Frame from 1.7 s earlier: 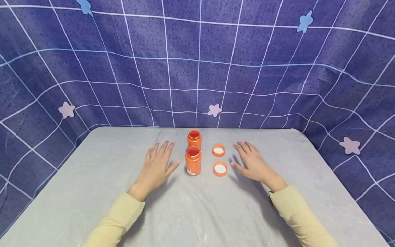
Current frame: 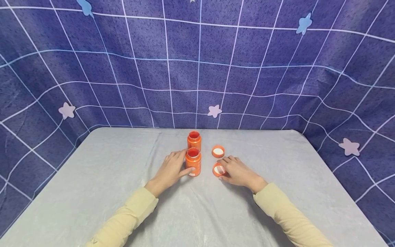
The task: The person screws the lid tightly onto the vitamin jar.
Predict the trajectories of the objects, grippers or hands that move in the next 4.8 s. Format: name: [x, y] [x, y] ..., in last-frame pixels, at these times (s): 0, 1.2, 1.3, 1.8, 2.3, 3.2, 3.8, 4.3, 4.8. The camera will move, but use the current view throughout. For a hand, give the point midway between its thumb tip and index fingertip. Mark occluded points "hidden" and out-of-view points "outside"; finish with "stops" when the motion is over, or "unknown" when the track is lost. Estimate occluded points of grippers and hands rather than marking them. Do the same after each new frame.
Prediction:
orange jar lid with white liner: [219, 170] [219, 165] [218, 163] [216, 156] [212, 151] [207, 149] [203, 148] [198, 149] [195, 149]
right hand: [214, 170] [214, 165] [213, 163] [211, 156] [208, 152] [202, 149] [198, 148] [194, 149] [190, 151]

